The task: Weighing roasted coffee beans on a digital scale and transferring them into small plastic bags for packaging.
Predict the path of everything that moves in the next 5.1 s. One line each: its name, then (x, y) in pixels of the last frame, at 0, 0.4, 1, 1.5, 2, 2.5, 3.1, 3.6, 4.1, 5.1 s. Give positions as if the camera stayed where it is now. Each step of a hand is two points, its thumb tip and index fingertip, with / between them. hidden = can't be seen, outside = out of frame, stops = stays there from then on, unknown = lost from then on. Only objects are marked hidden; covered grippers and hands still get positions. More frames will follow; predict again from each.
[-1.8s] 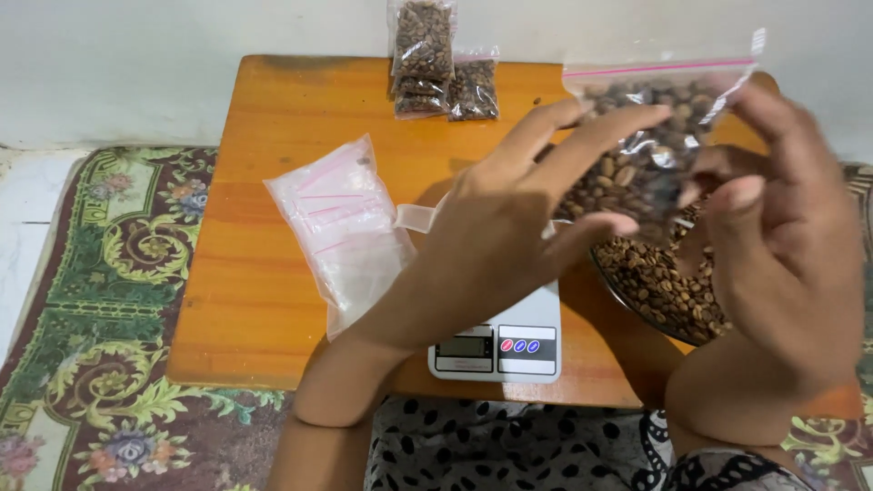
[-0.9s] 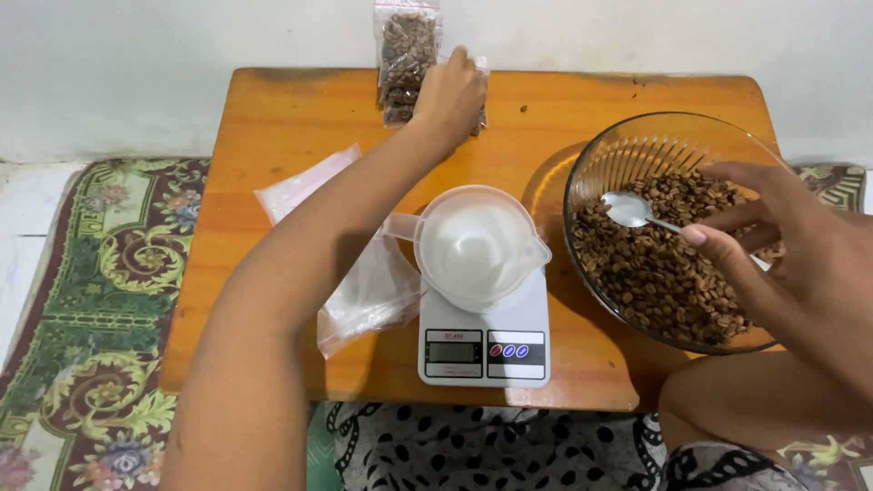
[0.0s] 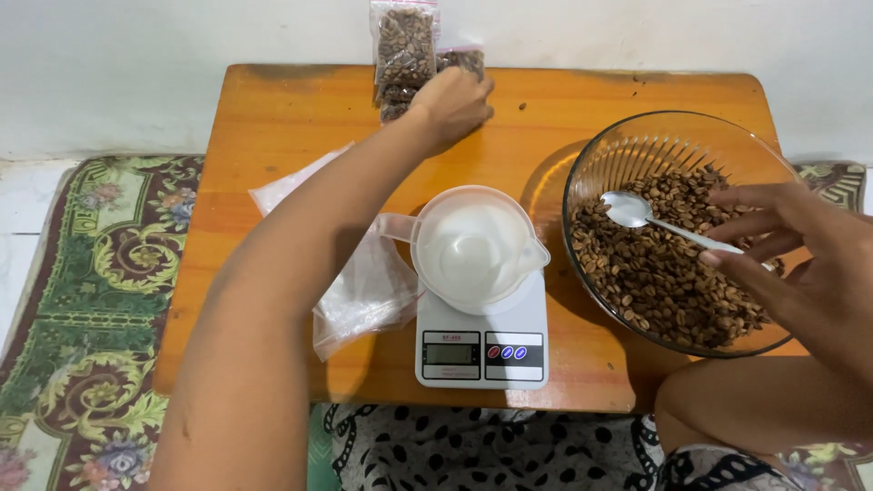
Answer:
metal spoon: (660, 224) (660, 224) (659, 224) (657, 221) (650, 217) (722, 184) (659, 243) (649, 251) (623, 218) (649, 223)
left hand: (473, 117)/(470, 110) (467, 144)/(438, 162) (452, 229)/(456, 199) (448, 224)/(446, 194) (448, 225)/(446, 191) (450, 220)/(454, 176) (445, 210)/(460, 180) (437, 199)/(466, 194) (438, 199)/(467, 196) (440, 206)/(467, 199)
right hand: (719, 262)/(729, 194) (754, 243)/(764, 218) (719, 250)/(727, 252) (738, 238)/(726, 241) (738, 230)/(724, 233) (781, 225)/(780, 191) (727, 255)/(718, 244) (737, 262)/(733, 251) (712, 237)/(703, 223) (721, 225)/(730, 225)

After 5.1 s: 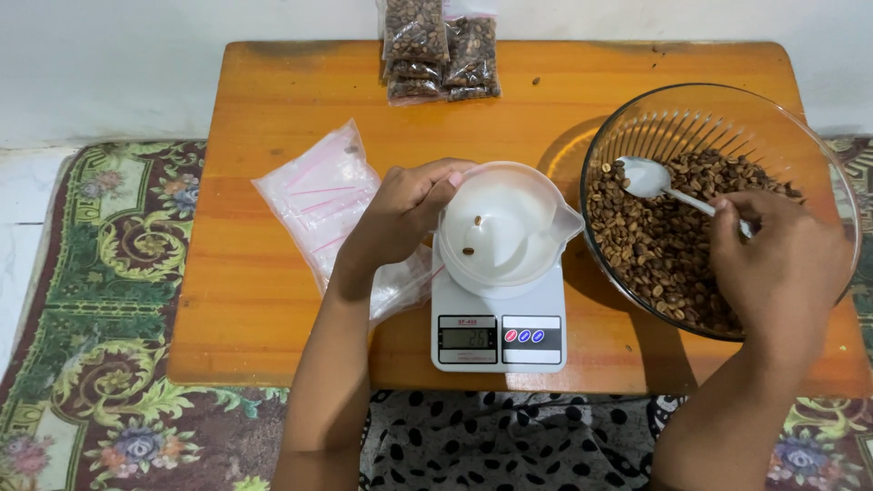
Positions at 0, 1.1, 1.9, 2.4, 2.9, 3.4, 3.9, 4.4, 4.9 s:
metal spoon: (675, 194) (680, 187) (683, 197) (696, 180) (681, 189) (679, 196) (675, 199) (698, 188) (679, 193)
right hand: (738, 201)/(747, 201) (743, 202)/(741, 196) (753, 209)/(764, 210) (759, 205)/(758, 194) (735, 207)/(733, 203) (741, 206)/(750, 206) (747, 224)/(748, 220) (755, 203)/(759, 196) (742, 203)/(753, 201)

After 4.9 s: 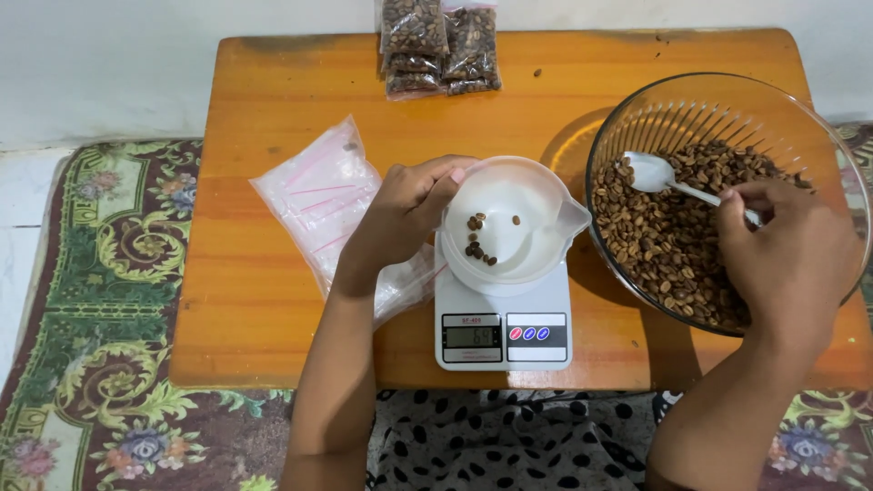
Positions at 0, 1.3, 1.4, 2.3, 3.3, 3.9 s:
metal spoon: (681, 187) (700, 178) (692, 179) (694, 176) (699, 176) (681, 183)
right hand: (745, 197)/(757, 194) (756, 189)/(764, 181) (752, 192)/(759, 185) (765, 187)/(778, 184) (754, 188)/(758, 185) (738, 188)/(749, 184)

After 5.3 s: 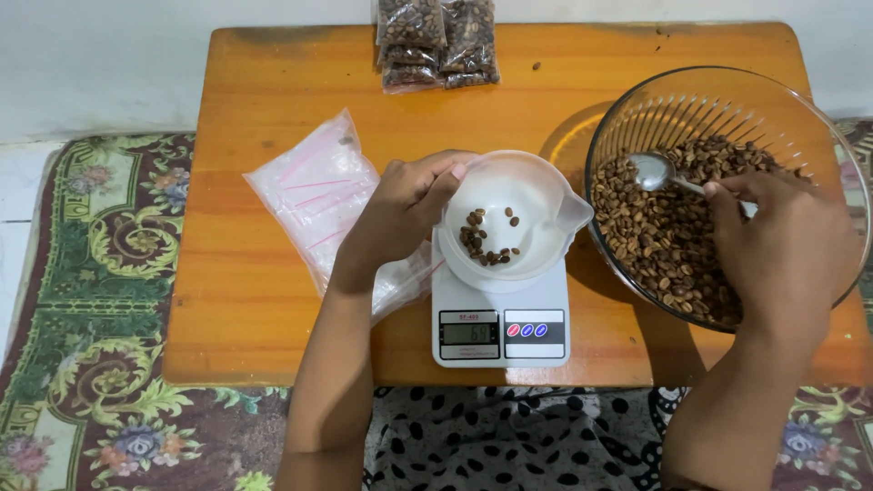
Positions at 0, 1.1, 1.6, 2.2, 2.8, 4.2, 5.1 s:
metal spoon: (681, 181) (651, 164) (688, 180) (686, 177) (641, 169) (687, 181) (705, 172)
right hand: (736, 190)/(747, 183) (726, 171)/(739, 170) (743, 189)/(758, 189) (751, 182)/(767, 185) (717, 172)/(728, 177) (747, 189)/(767, 189) (758, 185)/(776, 186)

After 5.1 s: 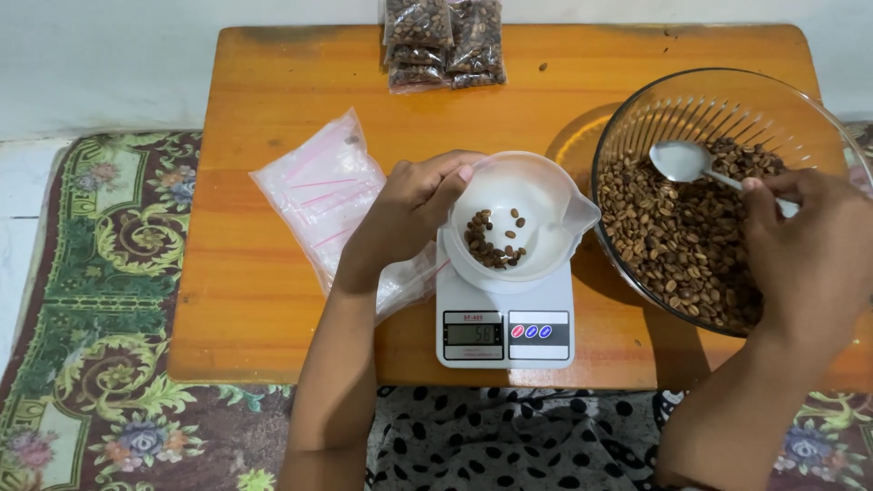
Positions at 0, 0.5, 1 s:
metal spoon: (712, 173) (701, 179) (692, 180)
right hand: (766, 187)/(784, 188) (756, 187)/(770, 188) (744, 185)/(765, 185)

